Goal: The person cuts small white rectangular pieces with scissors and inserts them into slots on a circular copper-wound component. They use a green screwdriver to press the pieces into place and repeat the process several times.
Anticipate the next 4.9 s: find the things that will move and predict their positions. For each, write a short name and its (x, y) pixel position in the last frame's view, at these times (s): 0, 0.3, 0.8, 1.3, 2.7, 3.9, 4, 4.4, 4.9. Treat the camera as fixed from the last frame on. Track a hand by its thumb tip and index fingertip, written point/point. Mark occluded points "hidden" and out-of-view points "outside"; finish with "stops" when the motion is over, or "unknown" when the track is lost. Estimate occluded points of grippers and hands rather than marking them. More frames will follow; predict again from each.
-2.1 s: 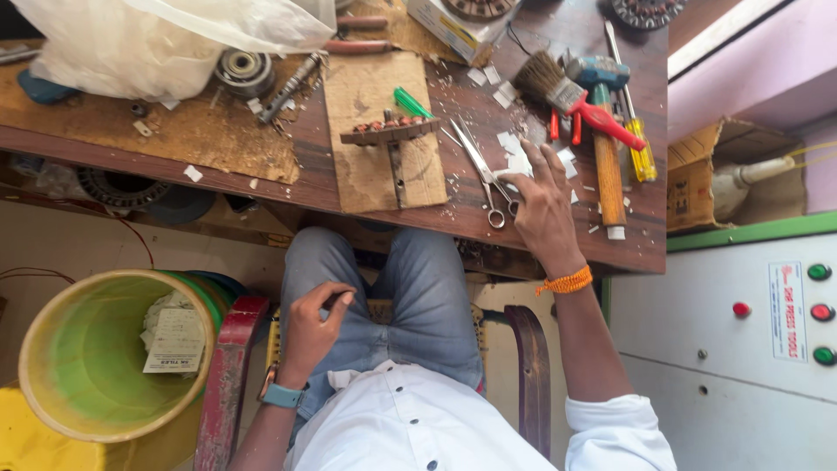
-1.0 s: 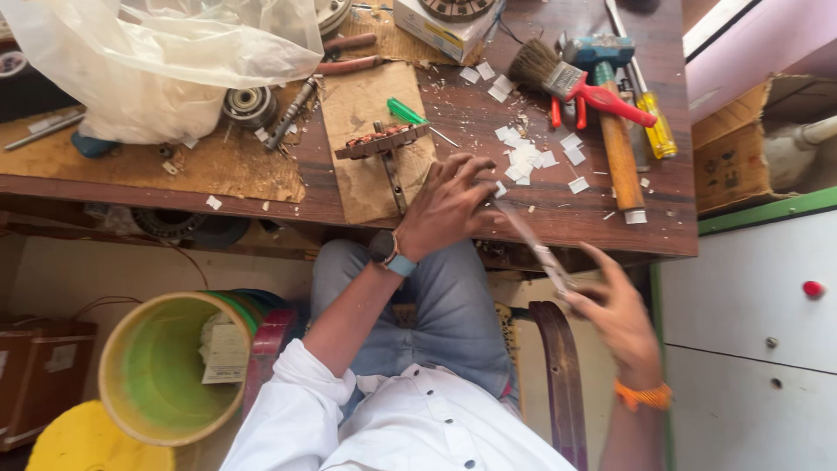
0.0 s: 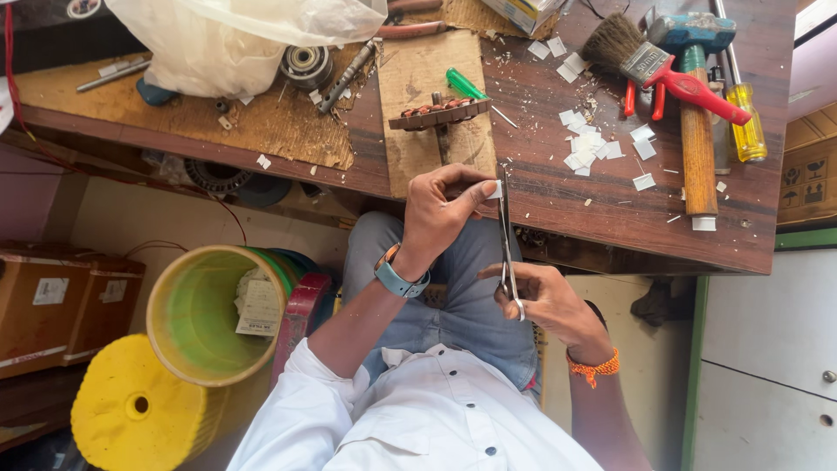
steel scissors: (506, 242) (503, 232) (512, 228) (484, 227) (566, 131) (546, 140) stops
small white rectangular piece: (496, 190) (488, 183) (467, 171) (468, 178) (438, 250) (452, 255) (454, 255) hidden hidden
left hand: (492, 184)/(493, 182) (484, 178)/(485, 178) (458, 176)/(455, 172) (461, 175)/(466, 171) (435, 250)/(432, 246) (448, 247)/(450, 248) (450, 248)/(452, 248) (442, 241)/(445, 241) (437, 234)/(438, 228)
right hand: (500, 317)/(482, 278) (494, 305)/(490, 277) (496, 303)/(490, 266) (479, 307)/(467, 271) (571, 171)/(594, 149) (459, 253)/(460, 245) (464, 256)/(464, 247) (447, 253)/(448, 243) (446, 232)/(447, 221)

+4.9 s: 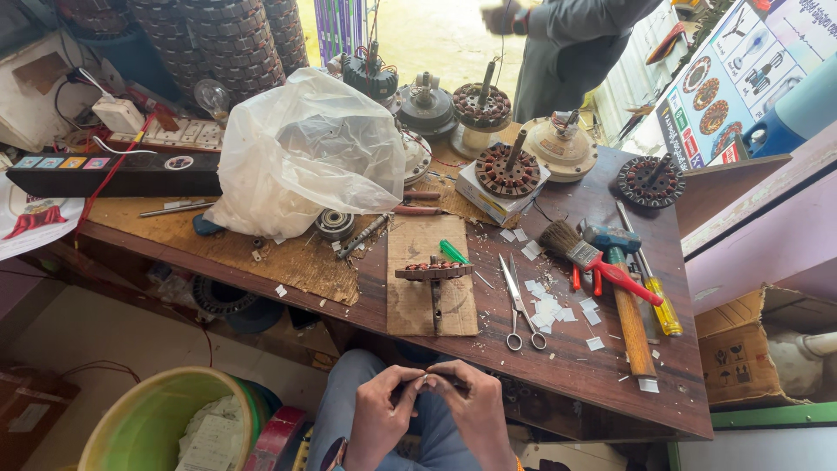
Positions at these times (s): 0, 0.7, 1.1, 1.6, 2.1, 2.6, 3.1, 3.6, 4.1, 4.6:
small white rectangular piece: hidden hidden hidden hidden hidden hidden hidden (444, 403) (483, 364) (476, 306)
left hand: (421, 381)/(422, 375) (433, 368)/(435, 358) (445, 368)/(446, 357) (428, 381)/(430, 374) (429, 389)/(432, 390) (430, 388)/(425, 383) (428, 390)/(428, 379) (438, 409)/(437, 391) (447, 319)/(447, 285) (444, 287)/(438, 263)
right hand: (430, 379)/(431, 369) (444, 365)/(445, 358) (455, 364)/(458, 354) (442, 382)/(441, 371) (438, 394)/(438, 386) (440, 387)/(443, 381) (437, 393)/(442, 383) (453, 401)/(456, 398) (488, 364)/(489, 361) (479, 307)/(481, 305)

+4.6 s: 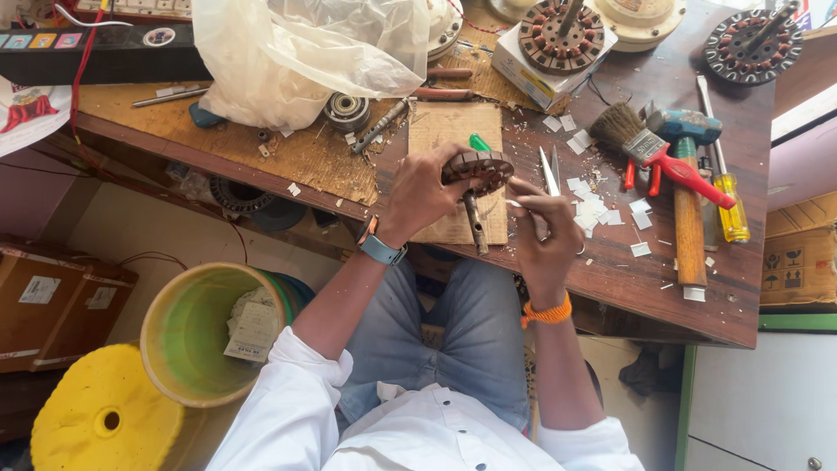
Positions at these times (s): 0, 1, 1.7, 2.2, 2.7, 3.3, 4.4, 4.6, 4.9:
small white rectangular piece: (513, 203) (495, 185) (493, 176) (481, 177) (486, 190) hidden hidden hidden hidden
copper-wound stator with shaft: (476, 171) (468, 173) (475, 177) (467, 179) (472, 186) (487, 188) (474, 173) (472, 168) (465, 171)
left hand: (476, 181)/(470, 153) (477, 183)/(481, 157) (487, 190)/(491, 158) (474, 184)/(487, 163) (478, 198)/(488, 182) (488, 199)/(492, 190) (484, 177)/(482, 178) stops
right hand: (516, 204)/(519, 201) (500, 185)/(503, 182) (500, 180)/(500, 170) (490, 180)/(488, 173) (498, 190)/(498, 183) (519, 198)/(508, 189) (507, 189)/(492, 162) (503, 181)/(488, 157) (499, 182)/(483, 158)

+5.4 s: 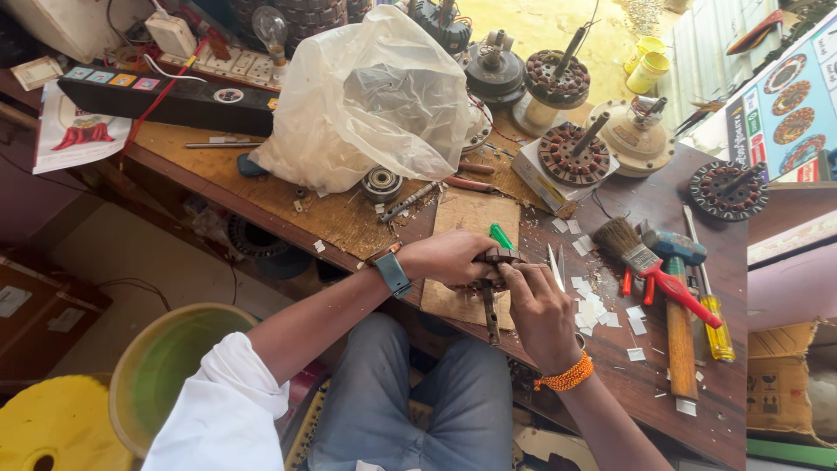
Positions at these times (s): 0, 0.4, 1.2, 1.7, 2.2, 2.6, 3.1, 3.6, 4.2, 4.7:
copper-wound stator with shaft: (489, 266) (489, 267) (490, 260) (484, 264) (484, 263) (486, 271) (488, 272) (488, 273) (494, 293) (496, 293)
left hand: (492, 273)/(491, 265) (494, 272)/(492, 263) (473, 272)/(495, 249) (482, 283)/(483, 247) (484, 286)/(481, 246) (482, 286)/(476, 253) (490, 284)/(478, 258) (492, 283)/(478, 259) (492, 311)/(491, 276) (498, 313)/(492, 286)
right hand: (517, 287)/(505, 262) (518, 283)/(507, 260) (499, 278)/(507, 242) (490, 283)/(503, 252) (488, 284)/(499, 245) (496, 289)/(498, 255) (490, 285)/(499, 258) (493, 282)/(499, 259) (499, 307)/(510, 282) (505, 306)/(514, 293)

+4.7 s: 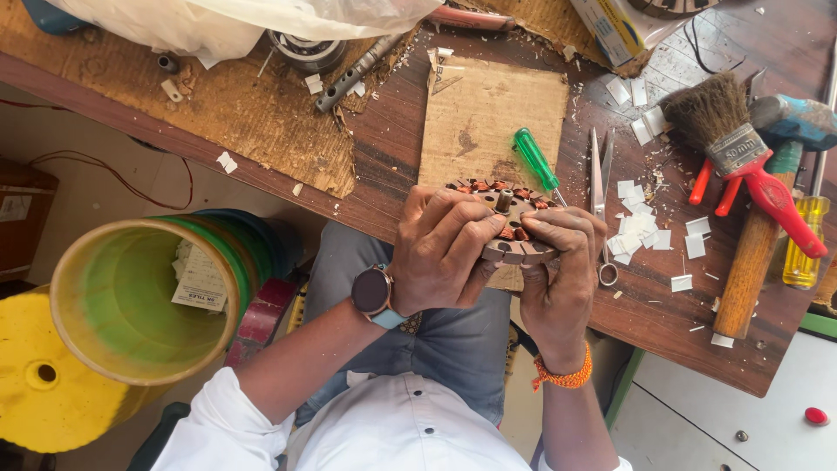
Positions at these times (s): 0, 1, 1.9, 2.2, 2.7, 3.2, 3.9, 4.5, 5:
green screwdriver: (540, 165) (540, 165) (540, 165) (540, 165) (540, 165) (537, 167) (640, 315) (597, 335) (614, 318)
left hand: (505, 253)/(499, 217) (501, 258)/(495, 224) (506, 263)/(496, 232) (501, 262)/(493, 231) (494, 260)/(482, 229) (494, 250)/(480, 219) (501, 259)/(489, 220) (516, 263)/(525, 217) (536, 267)/(549, 238)
right hand: (515, 240)/(532, 223) (515, 246)/(528, 229) (517, 253)/(535, 231) (511, 254)/(532, 233) (526, 261)/(550, 238) (538, 177)/(554, 128) (614, 288)/(655, 280) (565, 290)/(604, 288) (568, 273)/(607, 275)

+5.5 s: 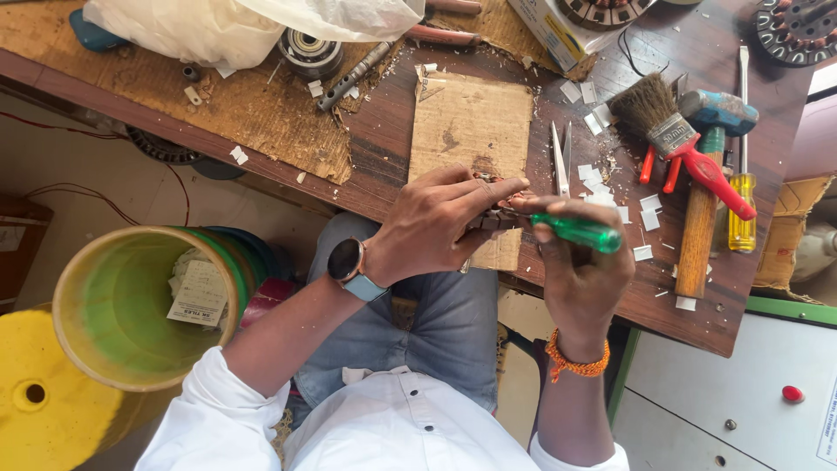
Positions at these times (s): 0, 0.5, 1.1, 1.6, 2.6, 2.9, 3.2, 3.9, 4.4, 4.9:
copper-wound stator with shaft: (487, 204) (481, 200) (479, 200) (483, 200) (495, 172) (492, 171) (492, 172) (500, 176) (484, 172) (485, 165)
green screwdriver: (565, 228) (620, 270) (532, 240) (534, 242) (624, 271) (593, 230) (595, 205) (566, 246) (615, 207) (520, 123)
left hand: (501, 234)/(519, 181) (485, 233)/(486, 177) (483, 222)/(472, 191) (492, 223)/(485, 195) (491, 189)/(507, 154) (491, 192)/(509, 150) (494, 196)/(510, 153) (506, 192)/(529, 160) (484, 192)/(512, 146) (471, 182)/(485, 156)
right hand: (539, 218)/(558, 204) (579, 232)/(592, 221) (486, 219)/(506, 185) (502, 213)/(514, 193) (598, 259)/(634, 247) (566, 226)/(599, 212) (575, 192)/(593, 188) (535, 224)/(554, 222) (581, 194)/(574, 198) (526, 187)/(535, 142)

